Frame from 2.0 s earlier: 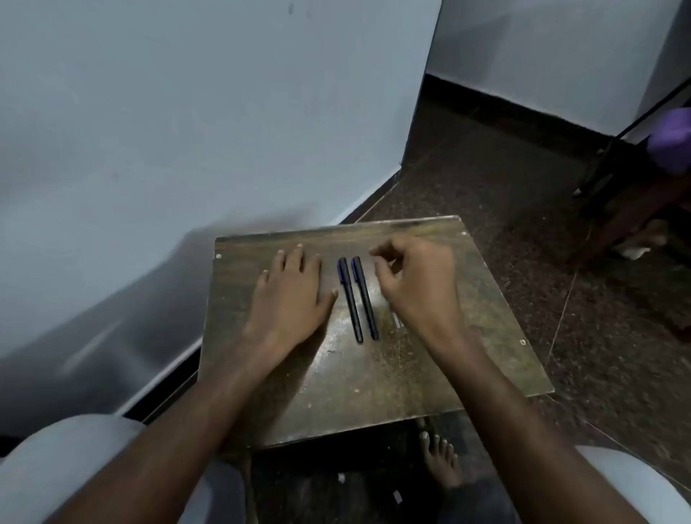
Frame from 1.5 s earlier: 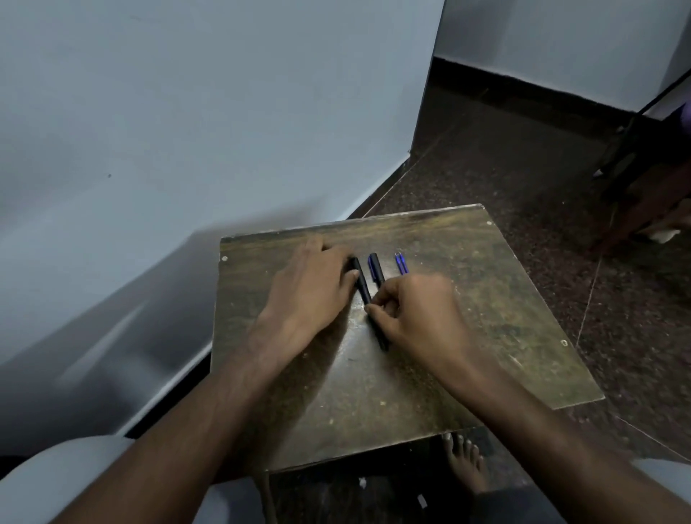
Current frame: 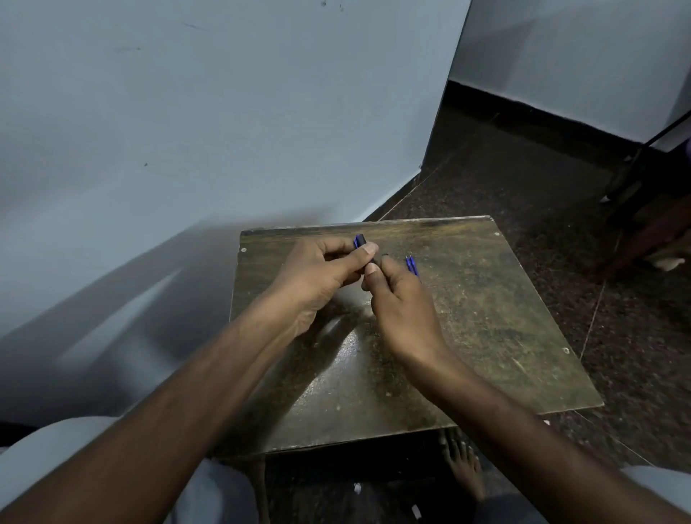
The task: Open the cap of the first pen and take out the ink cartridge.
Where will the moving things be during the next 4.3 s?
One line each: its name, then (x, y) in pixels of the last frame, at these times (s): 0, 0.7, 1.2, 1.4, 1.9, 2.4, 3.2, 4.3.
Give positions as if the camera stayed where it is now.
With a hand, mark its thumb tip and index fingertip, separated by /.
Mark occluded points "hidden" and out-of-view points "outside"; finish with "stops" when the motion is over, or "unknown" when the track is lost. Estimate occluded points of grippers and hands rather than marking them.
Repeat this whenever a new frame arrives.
black pen barrel: hidden (372, 329) (376, 311) (377, 308) (377, 309) (387, 315) (383, 309) (392, 333)
dark pen cap with blue clip: (361, 244) (327, 263) hidden hidden hidden hidden hidden (324, 272)
black and blue pen tip section: hidden (357, 290) (375, 256) (373, 253) (374, 262) (379, 265) (375, 258) (323, 237)
left hand: (373, 251)/(375, 255) (334, 267)/(315, 257) (372, 256)/(385, 259) (368, 252)/(384, 248) (373, 239)/(383, 244) (377, 242)/(388, 246) (369, 241)/(380, 246) (330, 209)/(327, 229)
right hand: (370, 262)/(358, 282) (363, 311)/(349, 313) (371, 281)/(351, 284) (369, 282)/(353, 284) (365, 291)/(369, 292) (371, 288)/(377, 294) (377, 274)/(363, 288) (369, 304)/(360, 302)

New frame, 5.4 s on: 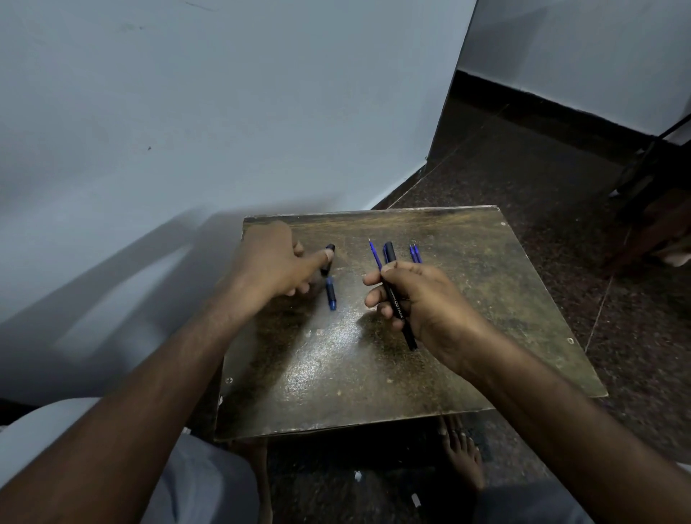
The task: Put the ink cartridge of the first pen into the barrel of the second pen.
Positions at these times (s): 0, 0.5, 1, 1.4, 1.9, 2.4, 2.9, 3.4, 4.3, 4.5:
black pen barrel: (401, 318) (393, 293) (376, 278) stops
blue ink cartridge: (376, 256) (401, 226) (469, 236) (476, 269) (474, 270) hidden hidden hidden hidden hidden
blue ink cartridge: (417, 253) (417, 253) (417, 253) (417, 253) (417, 253) (429, 280) (444, 277) (444, 280) stops
left hand: (332, 250)/(308, 274) (401, 258)/(390, 265) (388, 267)/(377, 270) (383, 261)/(372, 266) (381, 260)/(371, 265) (381, 257)/(369, 262) (381, 259)/(371, 262) stops
right hand: (385, 272)/(367, 282) (392, 244)/(383, 240) (462, 225)/(461, 228) (466, 260)/(477, 266) (464, 260)/(474, 265) (421, 271)/(434, 272) (442, 272)/(446, 276) (433, 281)/(447, 274) (445, 272)/(450, 271) (446, 272)/(447, 268)

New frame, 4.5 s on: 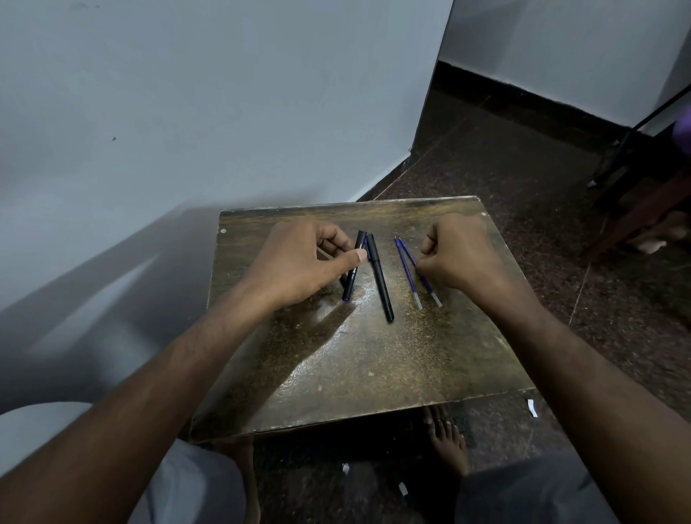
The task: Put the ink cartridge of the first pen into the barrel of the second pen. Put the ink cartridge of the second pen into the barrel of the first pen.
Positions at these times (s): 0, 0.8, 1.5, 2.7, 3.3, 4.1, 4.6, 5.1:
black pen barrel: (353, 267) (355, 266) (358, 270) (321, 229) (332, 246) (338, 258) (340, 260) (340, 254)
black and blue pen tip section: (348, 287) (348, 287) (348, 287) (348, 287) (359, 198) (361, 194) (366, 191) (354, 209)
blue ink cartridge: (419, 271) (425, 263) (407, 193) (327, 179) (345, 196) (355, 214) (362, 218) hidden
left hand: (365, 253)/(353, 257) (367, 250)/(355, 254) (372, 258)/(363, 260) (329, 215)/(320, 218) (342, 235)/(333, 239) (351, 249)/(343, 250) (351, 253)/(344, 252) (352, 245)/(350, 246)
right hand: (427, 263)/(428, 259) (410, 263)/(430, 250) (408, 192)/(404, 201) (329, 271)/(344, 257) (381, 195)/(380, 195) (384, 191)/(386, 191) (387, 189)/(388, 190) (366, 216)/(367, 206)

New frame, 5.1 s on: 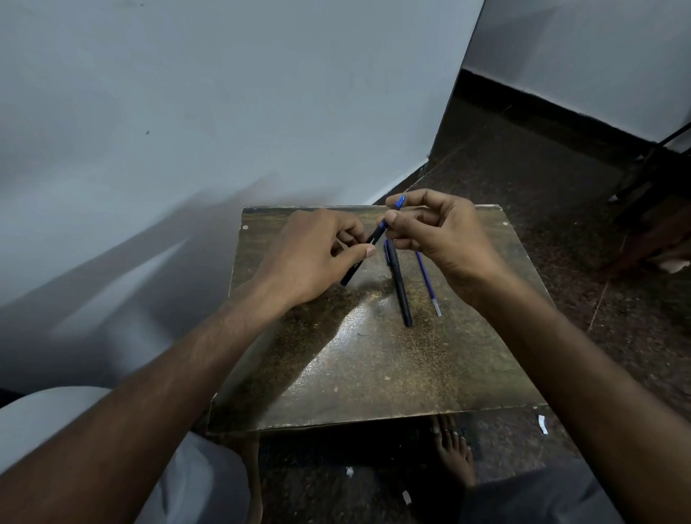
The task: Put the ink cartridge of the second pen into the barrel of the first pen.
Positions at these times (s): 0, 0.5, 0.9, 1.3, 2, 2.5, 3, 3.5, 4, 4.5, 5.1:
black pen barrel: (362, 256) (364, 257) (365, 262) (368, 266) (369, 272) (372, 272) (374, 270) (382, 267) (380, 285) (376, 297) (390, 265)
dark pen cap with blue clip: (327, 256) (327, 256) (327, 256) (327, 256) (327, 256) (327, 256) (327, 256) (327, 256) (334, 244) (342, 211) (362, 226)
black and blue pen tip section: (394, 211) (394, 213) (394, 214) (393, 219) (389, 221) (393, 223) (390, 220) (386, 210) (372, 234) (357, 244) hidden
left hand: (374, 247)/(372, 248) (375, 243)/(382, 238) (375, 248)/(377, 248) (378, 253)/(381, 254) (378, 256)/(379, 260) (381, 257)/(382, 262) (385, 253)/(384, 251) (319, 210)/(315, 210) (334, 233)/(337, 234) (339, 200)/(338, 195) (357, 209)/(349, 212)
right hand: (390, 219)/(391, 209) (402, 188)/(390, 202) (404, 192)/(388, 205) (400, 202)/(385, 209) (391, 211)/(380, 216) (388, 212)/(385, 223) (384, 214)/(385, 214) (383, 226)/(384, 237) (369, 253)/(378, 261) (360, 264)/(365, 269) (372, 241)/(374, 251)

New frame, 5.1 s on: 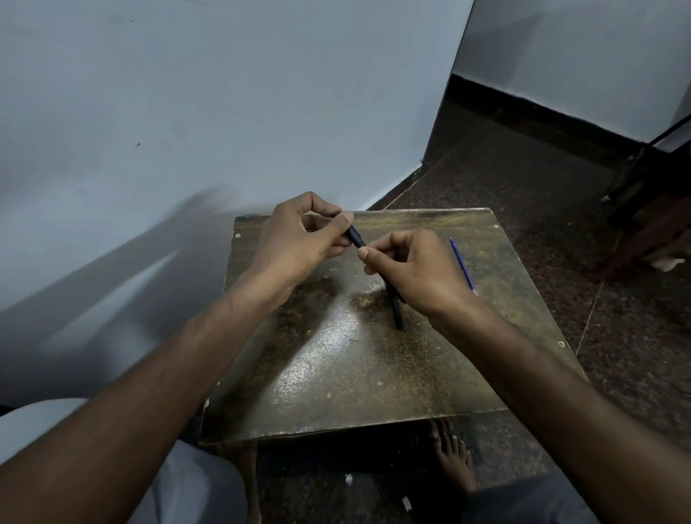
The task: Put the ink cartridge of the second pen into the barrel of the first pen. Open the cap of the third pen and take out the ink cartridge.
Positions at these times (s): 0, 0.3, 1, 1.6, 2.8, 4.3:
black pen barrel: (380, 270) (380, 273) (328, 293) (320, 299) stops
dark pen cap with blue clip: (352, 232) (354, 228) (323, 242) (316, 253) hidden (319, 257)
black pen barrel: (396, 311) (396, 311) (396, 311) (391, 302) hidden (378, 288)
dark pen cap with blue clip: (381, 258) (381, 258) (381, 258) (379, 257) (358, 222) (305, 261)
left hand: (347, 215)/(339, 219) (353, 215)/(345, 217) (331, 246)/(325, 227) (328, 247)/(311, 232) (365, 226)/(362, 234) (316, 223)/(308, 233)
right hand: (362, 247)/(364, 256) (362, 248)/(365, 256) (398, 242)/(409, 252) (378, 277)/(400, 285) (368, 239)/(359, 262) (376, 249)/(355, 258)

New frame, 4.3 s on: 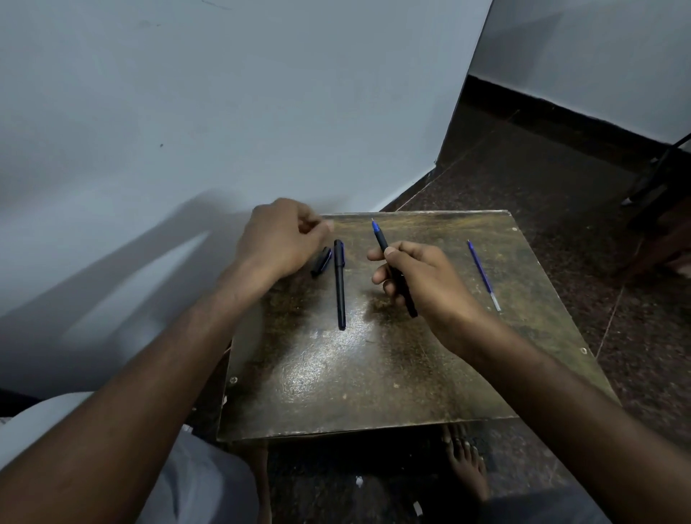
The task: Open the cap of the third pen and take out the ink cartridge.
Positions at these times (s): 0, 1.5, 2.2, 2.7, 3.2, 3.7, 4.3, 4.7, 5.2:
black pen barrel: (403, 290) (376, 286) (386, 283) (388, 284) (389, 287) (392, 297) (394, 298) (387, 292) (378, 277)
black and blue pen tip section: (380, 237) (372, 237) (376, 230) (376, 230) (376, 226) (328, 191) (313, 293) (333, 300) hidden
blue ink cartridge: hidden hidden hidden hidden hidden (369, 247) (372, 245) (386, 235) (399, 223)
left hand: (333, 224)/(324, 233) (371, 214)/(384, 220) (368, 212)/(386, 218) (365, 208)/(383, 215) (386, 225)/(376, 222) (337, 184)/(329, 188) (330, 291)/(302, 291) (380, 260)/(366, 254) (390, 267)/(381, 254)
right hand: (393, 251)/(372, 259) (379, 254)/(362, 269) (381, 250)/(364, 263) (384, 253)/(368, 257) (369, 272)/(384, 265) (368, 278)/(367, 260) (370, 277)/(371, 264) (375, 259)/(379, 258) (385, 242)/(380, 247)

